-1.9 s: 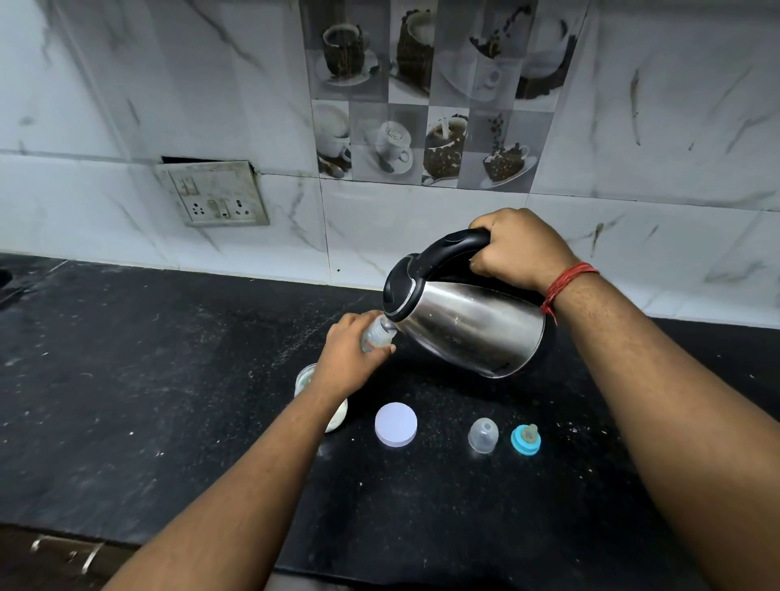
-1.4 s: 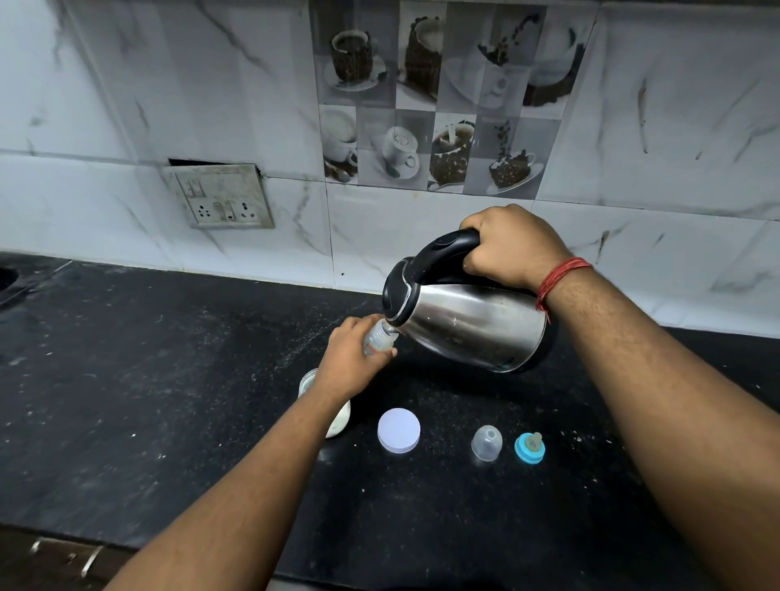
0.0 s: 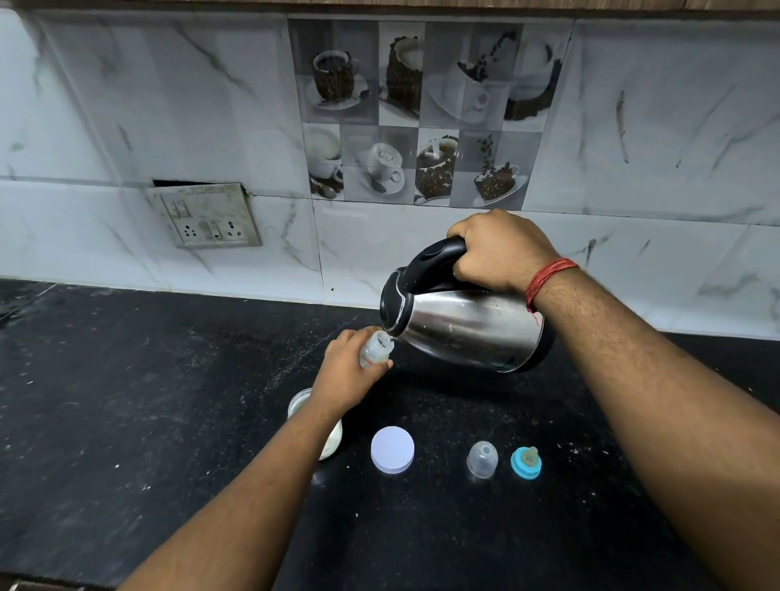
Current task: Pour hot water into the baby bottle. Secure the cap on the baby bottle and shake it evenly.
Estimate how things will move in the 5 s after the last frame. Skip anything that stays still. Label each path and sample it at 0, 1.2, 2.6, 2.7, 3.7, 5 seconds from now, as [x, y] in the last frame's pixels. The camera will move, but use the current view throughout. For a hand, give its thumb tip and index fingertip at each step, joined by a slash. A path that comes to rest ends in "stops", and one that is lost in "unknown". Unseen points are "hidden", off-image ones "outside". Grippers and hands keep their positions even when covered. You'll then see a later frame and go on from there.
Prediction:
steel electric kettle: [463, 320] [476, 313] [476, 300] [478, 300] [477, 326] [438, 346]
clear baby bottle: [374, 351] [387, 349] [390, 342] [389, 341] [377, 361] [395, 386]
left hand: [390, 364]/[380, 331] [400, 363]/[389, 328] [405, 353]/[392, 320] [405, 352]/[393, 320] [392, 354]/[384, 334] [409, 385]/[404, 362]
right hand: [468, 264]/[454, 256] [475, 255]/[460, 252] [474, 241]/[454, 236] [474, 238]/[454, 235] [518, 294]/[519, 285] [473, 349]/[485, 333]

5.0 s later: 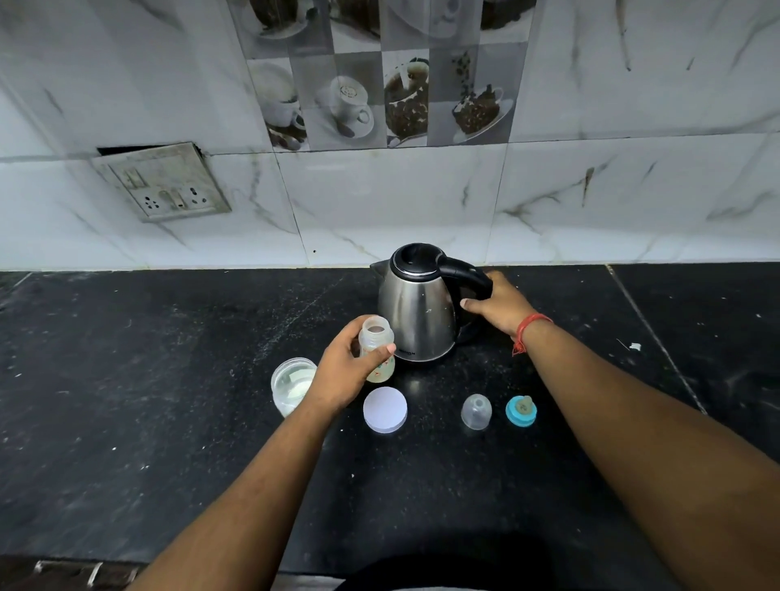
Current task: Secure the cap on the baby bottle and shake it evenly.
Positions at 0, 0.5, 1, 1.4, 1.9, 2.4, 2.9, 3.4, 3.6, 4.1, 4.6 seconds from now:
clear baby bottle: [378, 350] [406, 372] [423, 399] [418, 407] [404, 398] [400, 389] [405, 376] [403, 359] [402, 353] [409, 345] [413, 336]
blue bottle ring with nipple: [522, 411] [522, 411] [523, 410] [521, 375] [433, 358] [408, 363] [412, 347] [405, 328] [404, 319] [413, 310] [416, 298]
left hand: [393, 347]/[386, 324] [419, 368]/[416, 345] [440, 400]/[440, 373] [436, 408]/[431, 378] [424, 399]/[411, 369] [424, 392]/[409, 357] [425, 377]/[412, 339] [421, 359]/[411, 321] [419, 352]/[409, 316] [422, 343]/[414, 310] [427, 335]/[418, 300]
right hand: [462, 302]/[474, 284] [485, 352]/[499, 344] [507, 420]/[520, 396] [505, 383]/[516, 367] [420, 372]/[428, 326] [404, 378]/[405, 317] [394, 358]/[413, 300] [406, 344]/[401, 290] [393, 332]/[408, 298] [394, 320]/[421, 307] [402, 311]/[410, 288]

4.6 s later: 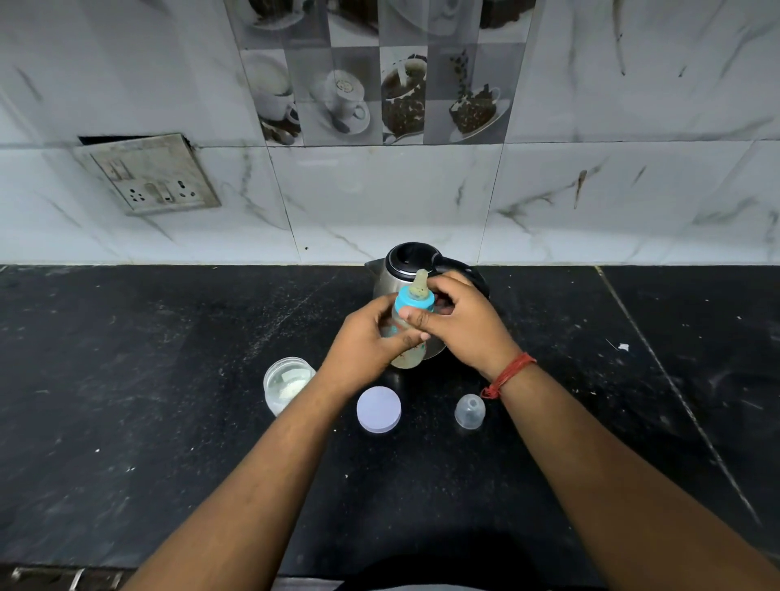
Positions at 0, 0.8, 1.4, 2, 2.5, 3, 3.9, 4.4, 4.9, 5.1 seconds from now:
clear baby bottle: [409, 336] [407, 343] [398, 326] [399, 377] [408, 402] [396, 392] [400, 377] [407, 368] [424, 363] [425, 363]
blue bottle ring with nipple: [416, 299] [414, 307] [412, 297] [404, 347] [416, 376] [405, 359] [409, 350] [414, 334] [432, 326] [434, 325]
clear dome bottle cap: [470, 411] [470, 411] [470, 411] [470, 411] [469, 410] [444, 329] [416, 338] [418, 317] [435, 307] [436, 306]
left hand: [424, 335]/[414, 300] [420, 342]/[415, 308] [414, 326]/[402, 296] [422, 372]/[400, 342] [430, 402]/[413, 369] [419, 387]/[403, 355] [423, 375]/[409, 347] [430, 358]/[413, 335] [449, 348]/[434, 332] [449, 345]/[439, 332]
right hand: [399, 311]/[407, 288] [403, 321]/[404, 297] [394, 308]/[406, 285] [445, 343]/[451, 328] [464, 425]/[466, 389] [436, 345]/[442, 307] [416, 360]/[413, 308] [439, 366]/[428, 298] [417, 358]/[444, 280] [419, 357]/[440, 281]

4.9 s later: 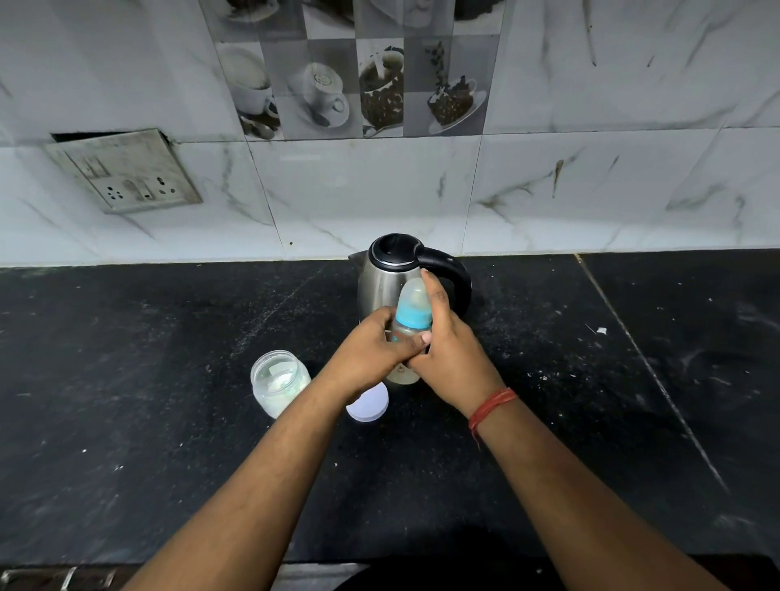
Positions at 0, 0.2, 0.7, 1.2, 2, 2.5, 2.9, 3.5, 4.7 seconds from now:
clear baby bottle: [407, 350] [408, 350] [432, 330] [427, 313] [462, 273] [445, 292] [467, 265] [459, 272] [451, 274]
blue bottle ring with nipple: [414, 313] [415, 312] [447, 292] [451, 272] [504, 251] [472, 259] [510, 247] [501, 251] [484, 240]
clear dome bottle cap: [416, 295] [416, 294] [452, 274] [460, 258] [521, 245] [482, 246] [530, 241] [520, 243] [498, 223]
left hand: [431, 334]/[416, 320] [430, 331]/[421, 319] [374, 303]/[346, 265] [367, 298]/[340, 253] [369, 291]/[344, 245] [366, 288]/[340, 242] [369, 286]/[343, 241] [368, 282]/[343, 237] [368, 278]/[344, 233]
right hand: [401, 345]/[424, 268] [403, 344]/[421, 269] [424, 325]/[458, 251] [429, 298]/[475, 237] [462, 262]/[526, 228] [444, 279]/[491, 228] [468, 259]/[532, 226] [457, 266]/[523, 229] [451, 260]/[509, 209]

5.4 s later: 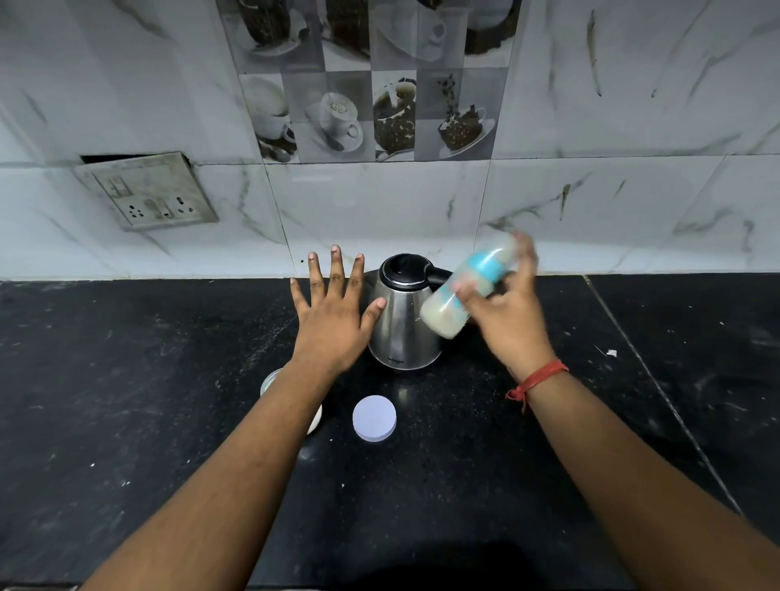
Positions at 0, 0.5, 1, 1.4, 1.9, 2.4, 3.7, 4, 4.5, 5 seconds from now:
clear baby bottle: [456, 302] [489, 276] [462, 300] [486, 273] [453, 308] [473, 278] [447, 312] [443, 312] [486, 274] [467, 286]
blue bottle ring with nipple: [487, 266] [527, 249] [482, 264] [527, 246] [470, 270] [515, 253] [467, 274] [462, 274] [528, 255] [497, 251]
clear dome bottle cap: [502, 251] [546, 236] [493, 244] [547, 232] [479, 251] [536, 242] [477, 256] [472, 254] [549, 245] [512, 235]
right hand: [454, 287]/[511, 227] [487, 264]/[559, 220] [455, 289]/[504, 222] [490, 260]/[561, 217] [447, 296]/[491, 229] [475, 268]/[541, 228] [443, 300]/[489, 234] [438, 300]/[482, 232] [486, 266]/[552, 230] [466, 273]/[523, 216]

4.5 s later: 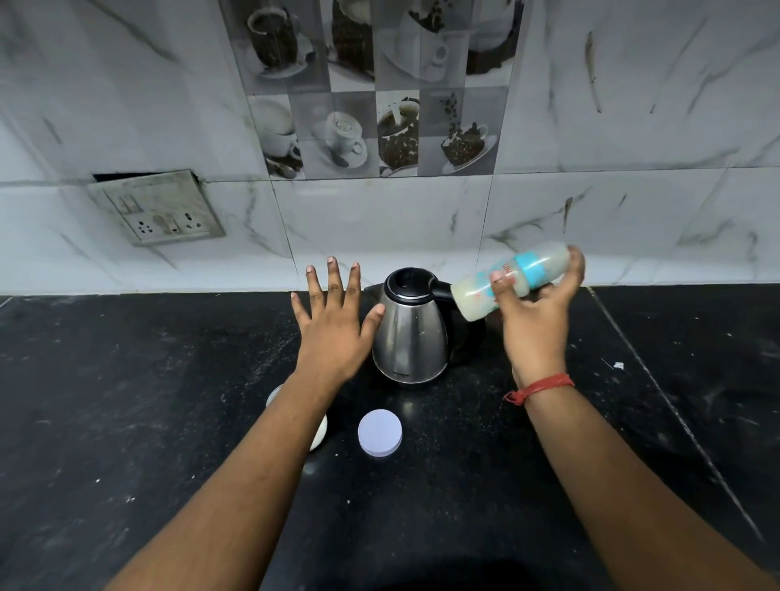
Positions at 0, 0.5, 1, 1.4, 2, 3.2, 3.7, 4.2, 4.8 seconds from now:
clear baby bottle: [490, 289] [472, 301] [457, 313] [472, 295] [472, 296] [475, 293] [443, 332] [482, 289] [485, 273]
blue bottle ring with nipple: [531, 269] [501, 266] [477, 274] [506, 262] [506, 263] [515, 263] [463, 294] [523, 262] [529, 248]
clear dome bottle cap: [552, 260] [516, 250] [487, 255] [523, 247] [523, 247] [533, 249] [473, 277] [541, 248] [552, 235]
right hand: [490, 280]/[555, 245] [471, 287]/[526, 232] [455, 299]/[503, 234] [473, 281]/[530, 235] [474, 283]/[530, 235] [476, 284]/[542, 238] [438, 317]/[485, 249] [480, 278]/[545, 229] [483, 263]/[551, 218]

